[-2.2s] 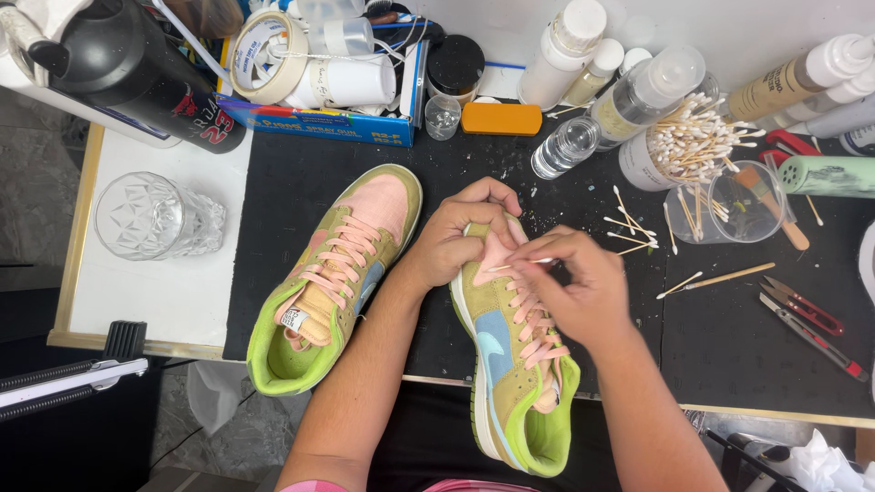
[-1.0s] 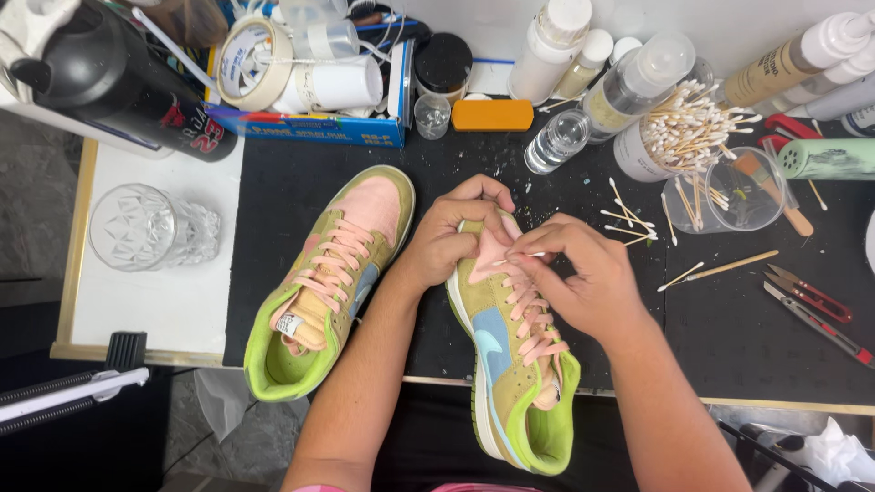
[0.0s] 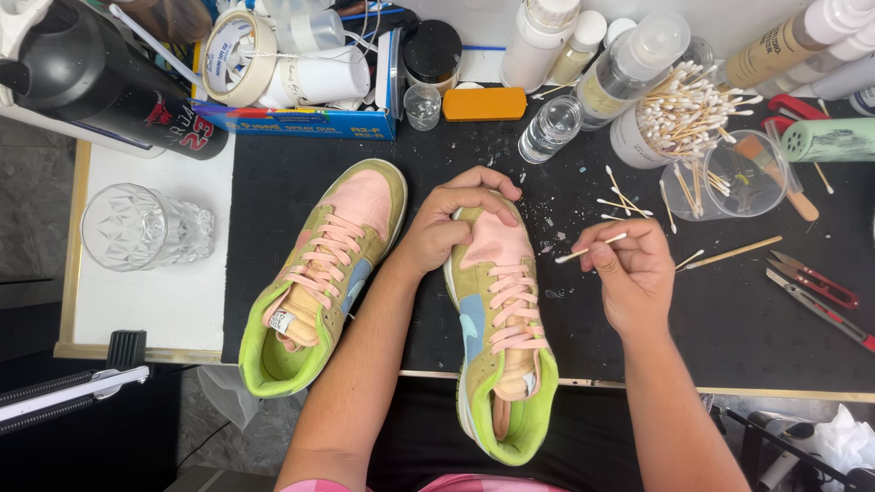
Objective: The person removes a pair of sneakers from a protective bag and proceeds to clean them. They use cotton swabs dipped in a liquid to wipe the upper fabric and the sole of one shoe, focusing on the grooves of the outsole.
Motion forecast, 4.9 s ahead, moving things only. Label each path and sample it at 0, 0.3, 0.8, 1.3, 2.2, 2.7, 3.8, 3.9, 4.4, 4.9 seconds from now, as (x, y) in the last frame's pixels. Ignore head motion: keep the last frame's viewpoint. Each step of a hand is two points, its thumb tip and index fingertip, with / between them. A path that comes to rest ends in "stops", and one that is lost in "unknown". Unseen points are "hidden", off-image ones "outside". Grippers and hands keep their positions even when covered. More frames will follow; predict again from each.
green and pink sneaker: (500, 328) (497, 327) (497, 320) (497, 320) (500, 323) (490, 320) (512, 293) (511, 288) (512, 271) (531, 305)
wooden cotton swab: (591, 247) (592, 260) (596, 256) (589, 257) (591, 257) (593, 248) (656, 251) (656, 251) (655, 254) (579, 228)
left hand: (469, 241)/(508, 223) (490, 248)/(514, 225) (481, 274)/(492, 259) (490, 318)/(508, 292) (501, 301)/(495, 282) (472, 344)/(457, 343) (393, 265)/(445, 245) (390, 271)/(435, 247) (410, 296)/(445, 283) (532, 363)/(513, 288)
right hand: (595, 245)/(608, 236) (594, 254)/(600, 248) (597, 251)/(604, 246) (589, 252)/(596, 245) (592, 252)/(598, 246) (592, 249)/(605, 239) (613, 254)/(645, 253) (613, 249)/(646, 251) (619, 275)/(646, 256) (546, 237)/(560, 240)

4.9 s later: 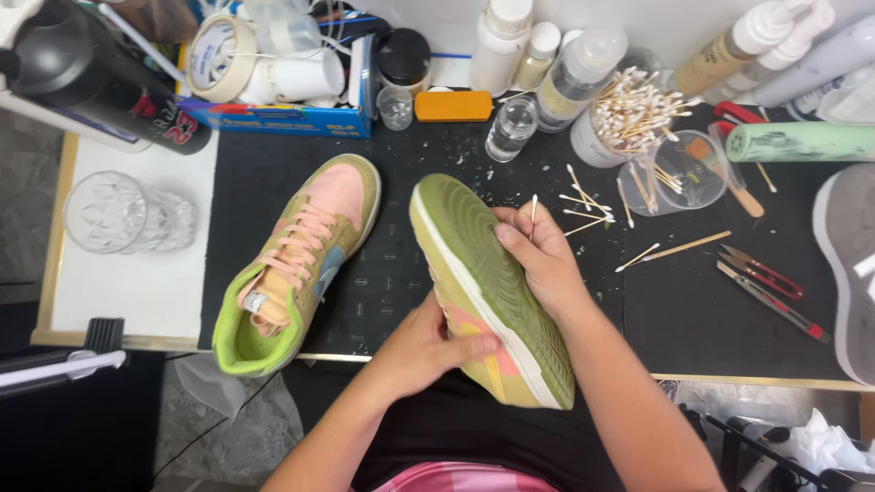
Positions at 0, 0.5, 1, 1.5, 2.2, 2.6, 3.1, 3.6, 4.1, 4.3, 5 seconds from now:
green and pink sneaker: (489, 292) (450, 261) (431, 256) (428, 244) stops
wooden cotton swab: (532, 219) (562, 217) (592, 232) (585, 227) (591, 236) (627, 218) (660, 146) hidden hidden hidden hidden
wooden cotton swab: hidden hidden hidden hidden hidden (594, 226) (594, 226) (594, 226) (588, 239) (587, 243) (599, 122)
left hand: (484, 342)/(476, 279) (421, 329)/(445, 258) (397, 304)/(393, 247) (468, 338)/(446, 331) (479, 300)/(476, 216) (483, 296)/(474, 216) (482, 302)/(471, 220) (485, 299)/(473, 220) (486, 297)/(476, 219) (489, 299)/(480, 219) (484, 297)/(473, 219)
right hand: (502, 227)/(515, 230) (509, 255)/(562, 229) (555, 237)/(574, 242) (576, 226)/(564, 233) (610, 223)/(577, 234) (617, 213)/(639, 196) (638, 138)/(661, 141) (650, 182)/(672, 158) (594, 251)/(590, 231) (601, 265)/(591, 224) (589, 127)/(591, 118)

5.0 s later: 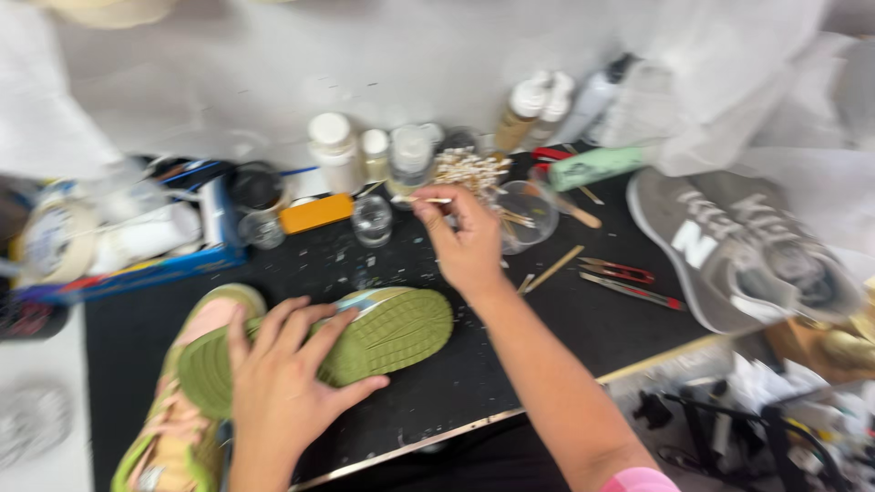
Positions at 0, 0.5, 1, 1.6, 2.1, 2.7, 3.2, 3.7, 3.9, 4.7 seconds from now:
wooden cotton swab: (422, 200) (384, 206) (400, 225) (454, 301) (437, 313) (437, 307) (417, 310) (419, 316) (415, 312) (426, 310)
right hand: (419, 204)/(418, 197) (368, 208)/(369, 201) (398, 228)/(396, 223) (451, 307)/(454, 296) (429, 311)/(435, 306) (435, 308)/(439, 301) (412, 311)/(420, 306) (415, 316)/(421, 312) (409, 311)/(417, 309) (418, 312)/(429, 310)

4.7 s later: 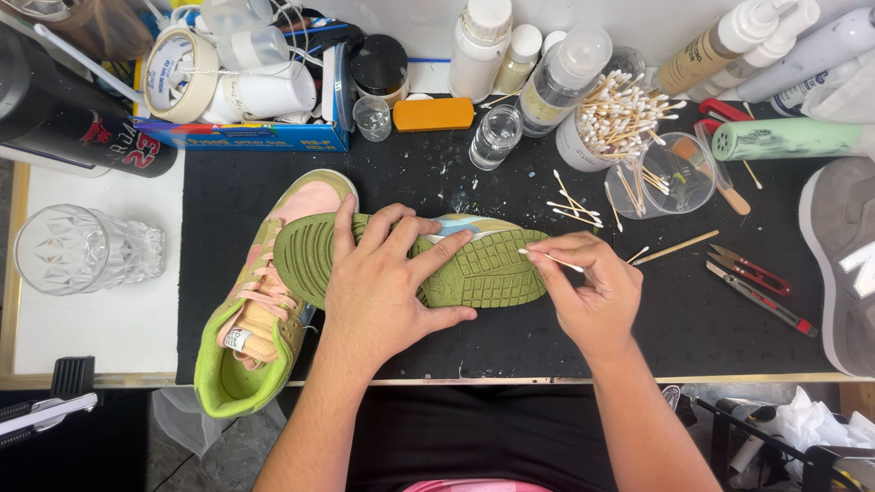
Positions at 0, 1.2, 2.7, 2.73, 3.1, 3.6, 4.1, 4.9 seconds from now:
wooden cotton swab: (551, 260) (549, 253) (560, 176) (560, 192) (544, 258) (534, 257) (535, 269) (536, 267)
right hand: (535, 257)/(552, 259) (535, 255)/(550, 253) (551, 177)/(560, 174) (552, 192)/(560, 189) (536, 261)/(545, 255) (521, 259)/(534, 256) stops

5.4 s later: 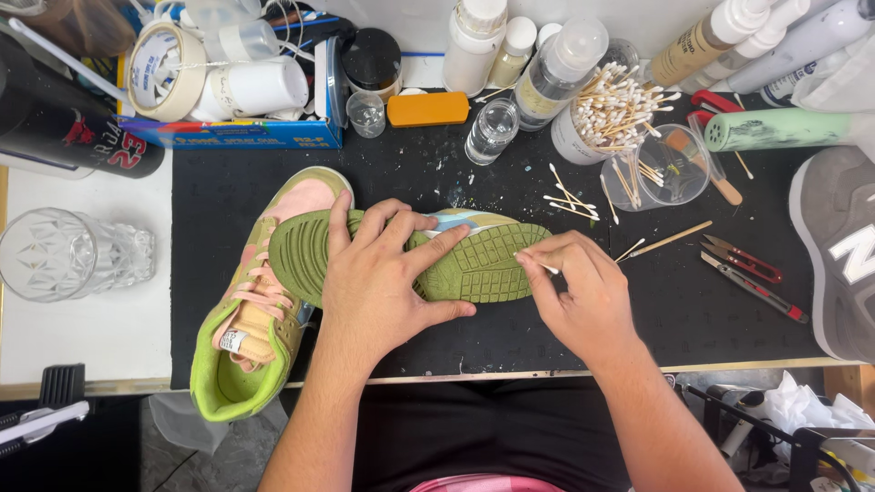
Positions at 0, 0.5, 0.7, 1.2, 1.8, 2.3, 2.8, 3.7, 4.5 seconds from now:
wooden cotton swab: (537, 262) (537, 123) (520, 116) (523, 120) (525, 249) (517, 251) (529, 253) (525, 251) (521, 247)
right hand: (523, 257)/(541, 264) (535, 122)/(534, 121) (511, 119)/(522, 116) (512, 126)/(521, 121) (512, 250)/(523, 244) (503, 250)/(515, 247) (518, 254)/(524, 251) (511, 253)/(525, 249) (509, 249)/(518, 243)

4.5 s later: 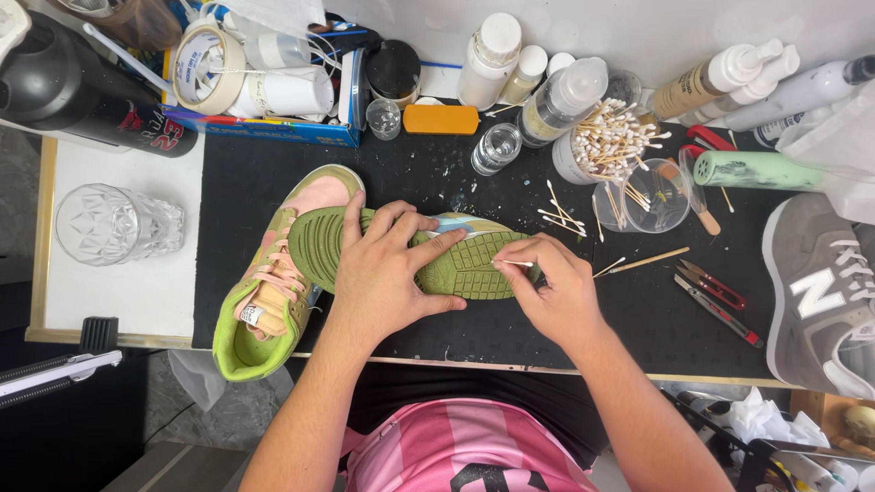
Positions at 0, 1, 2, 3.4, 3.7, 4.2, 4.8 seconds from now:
wooden cotton swab: (513, 262) (523, 143) (509, 261) (505, 260) (508, 259) (498, 253) (496, 253)
right hand: (502, 263)/(510, 259) (516, 147)/(523, 143) (500, 263)/(508, 257) (495, 264)/(505, 257) (498, 262)/(506, 257) (490, 253)/(497, 246) (485, 253)/(490, 246)

